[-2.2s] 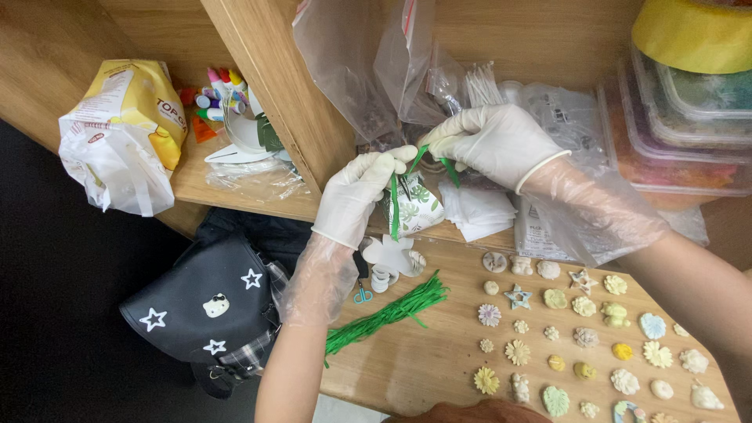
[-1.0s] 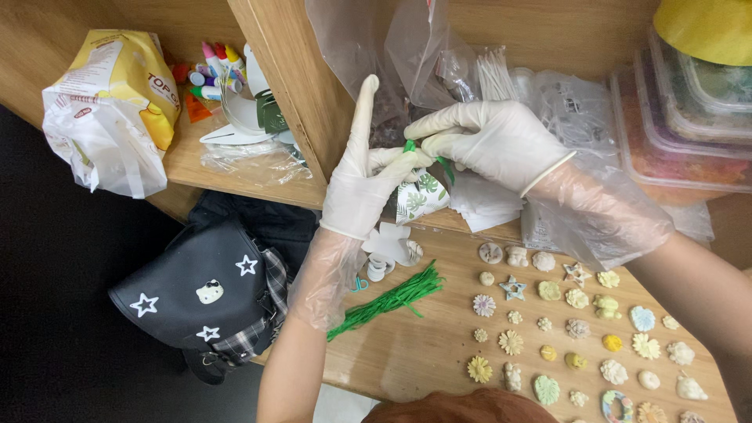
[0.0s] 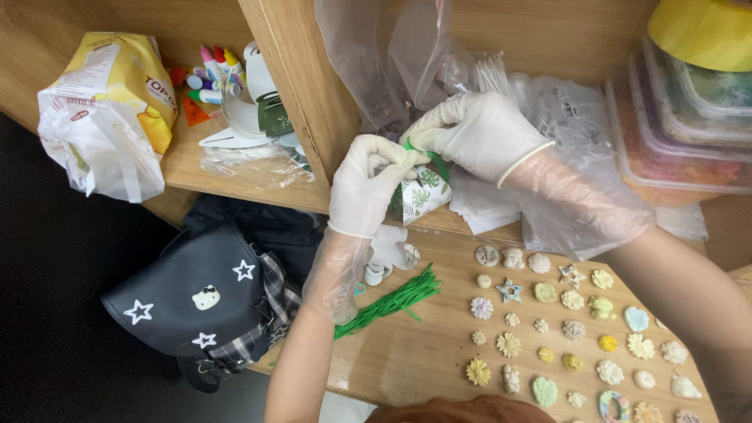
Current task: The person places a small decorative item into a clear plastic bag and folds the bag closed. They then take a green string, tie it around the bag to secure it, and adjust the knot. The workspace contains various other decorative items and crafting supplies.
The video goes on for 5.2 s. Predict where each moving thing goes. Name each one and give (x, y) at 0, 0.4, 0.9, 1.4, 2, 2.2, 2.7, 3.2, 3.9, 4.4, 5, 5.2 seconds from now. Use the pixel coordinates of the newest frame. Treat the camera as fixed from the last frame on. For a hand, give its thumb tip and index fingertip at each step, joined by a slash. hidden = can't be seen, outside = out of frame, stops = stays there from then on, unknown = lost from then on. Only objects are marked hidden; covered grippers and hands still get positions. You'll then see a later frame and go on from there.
green and white leaf-print gift box: (421, 192) (419, 192) (421, 190) (423, 195) (424, 195) (425, 195) (424, 196) (422, 195) (420, 221) (435, 227) (436, 222) (440, 218)
green ribbon: (415, 148) (415, 142) (413, 141) (417, 150) (415, 146) (414, 146) (410, 155) (396, 155) (419, 203) (433, 201) (436, 205) (432, 190)
left hand: (407, 157)/(398, 153) (408, 159)/(405, 153) (408, 156)/(409, 135) (423, 160)/(421, 149) (422, 161)/(421, 147) (421, 163)/(419, 147) (419, 163)/(421, 148) (412, 161)/(412, 148) (418, 215)/(419, 188) (420, 222)/(439, 202) (434, 223)/(446, 199) (441, 197)/(439, 179)
right hand: (420, 142)/(414, 138) (430, 125)/(421, 117) (423, 144)/(411, 130) (429, 149)/(416, 134) (427, 141)/(420, 124) (424, 142)/(416, 125) (428, 138)/(406, 129) (423, 162)/(410, 124) (439, 186)/(422, 154) (458, 185)/(442, 173) (445, 181)/(449, 177) (448, 173)/(447, 175)

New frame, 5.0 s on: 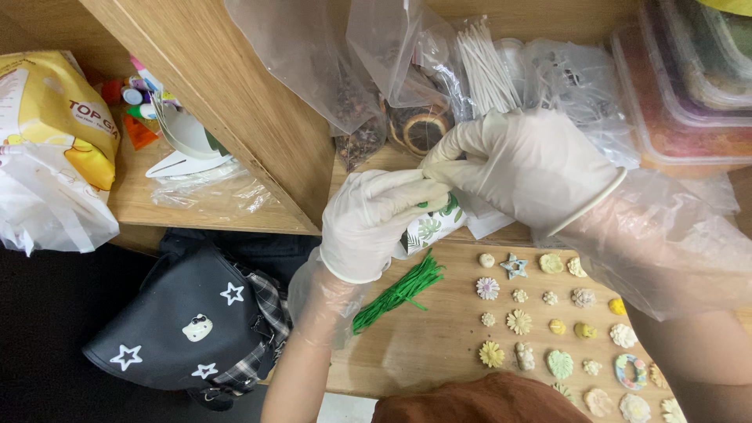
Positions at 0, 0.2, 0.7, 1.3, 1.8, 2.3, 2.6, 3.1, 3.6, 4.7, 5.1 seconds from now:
green and white leaf-print gift box: (430, 222) (435, 217) (433, 204) (431, 205) (434, 202) (434, 200) (431, 202) (430, 197) (428, 202) stops
green ribbon: (428, 202) (422, 186) (429, 161) (427, 164) (423, 164) (418, 155) (424, 163) (411, 153) (416, 154) (414, 158) (421, 161)
left hand: (427, 222)/(439, 196) (433, 192)/(429, 173) (426, 199)/(438, 170) (418, 200)/(437, 175) (424, 182)/(427, 162) (418, 162)/(416, 141) (425, 172)/(416, 159) (423, 157)/(401, 131) (421, 158)/(412, 149) (412, 163)/(407, 152) (408, 165)/(403, 155)
right hand: (436, 174)/(440, 166) (439, 164)/(437, 164) (455, 154)/(443, 144) (439, 165)/(444, 149) (438, 151)/(438, 142) (443, 150)/(437, 140) (442, 146)/(435, 141) (435, 145)/(436, 149) (436, 152)/(439, 141) (457, 167)/(443, 140) (438, 175)/(451, 119)

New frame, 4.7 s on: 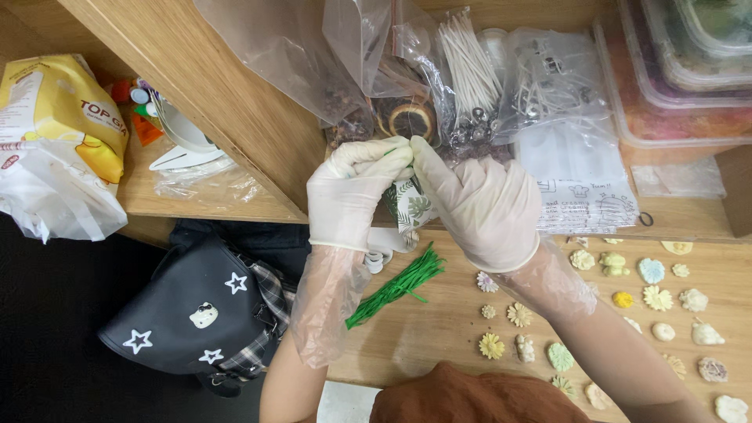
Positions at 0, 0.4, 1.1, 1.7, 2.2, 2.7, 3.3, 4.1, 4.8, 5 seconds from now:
green and white leaf-print gift box: (412, 197) (415, 194) (387, 192) (394, 192) (391, 192) (396, 192) (397, 192) (397, 187) stops
green ribbon: (399, 149) (408, 152) (385, 154) (381, 154) (384, 151) (391, 152) (390, 150) (398, 143) stops
left hand: (400, 155)/(396, 144) (395, 156)/(391, 147) (384, 158)/(377, 146) (372, 156)/(369, 144) (372, 153)/(371, 139) (382, 155)/(378, 140) (378, 152)/(378, 139) (393, 147)/(385, 131) (384, 146)/(376, 133) (389, 149)/(380, 136)
right hand: (441, 157)/(422, 130) (425, 165)/(434, 109) (384, 192)/(387, 159) (394, 167)/(393, 161) (399, 161)/(397, 157) (392, 161)/(389, 154) (396, 161)/(395, 157) (410, 153)/(406, 138) (408, 155)/(405, 137) (399, 158)/(398, 138)

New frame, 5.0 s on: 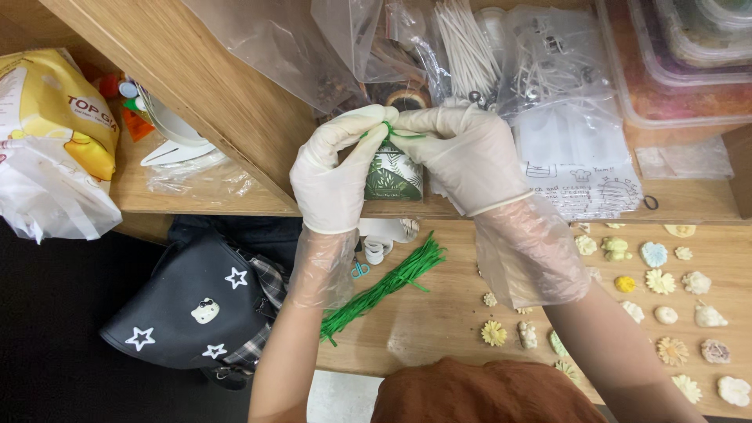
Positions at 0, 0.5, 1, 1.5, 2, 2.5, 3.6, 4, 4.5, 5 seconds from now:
green ribbon: (389, 127) (397, 131) (395, 134) (394, 137) (398, 136) (400, 141) (387, 140) stops
left hand: (386, 133)/(376, 119) (389, 136)/(380, 126) (378, 134)/(368, 130) (373, 138)/(352, 113) (369, 147)/(347, 126) (377, 153)/(355, 141) (403, 181)/(346, 133) (367, 217)/(318, 185) (145, 383)/(159, 248) (110, 374)/(135, 262)
right hand: (396, 143)/(395, 121) (398, 140)/(398, 126) (397, 147)/(399, 134) (399, 147)/(402, 130) (405, 149)/(412, 134) (412, 145)/(419, 131) (445, 153)/(445, 102) (464, 191)/(466, 165) (378, 345)/(390, 318) (356, 340)/(320, 343)

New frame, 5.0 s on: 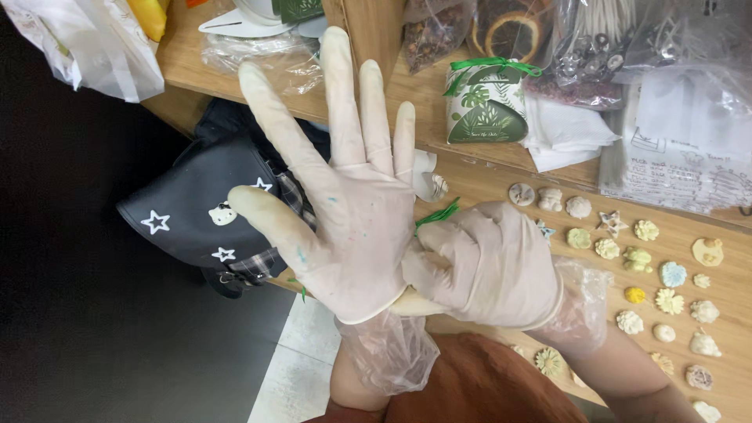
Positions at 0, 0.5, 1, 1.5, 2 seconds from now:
green ribbon: (492, 63) (492, 63) (492, 63) (493, 75) (500, 81)
left hand: (217, 202)/(250, 94) (327, 167)/(311, 63) (560, 141)/(465, 76) (550, 128)/(498, 33) (534, 146)/(512, 43)
right hand: (436, 260)/(411, 248) (404, 336)/(406, 319) (515, 279)/(525, 238) (589, 122)/(607, 75) (558, 112)/(558, 73)

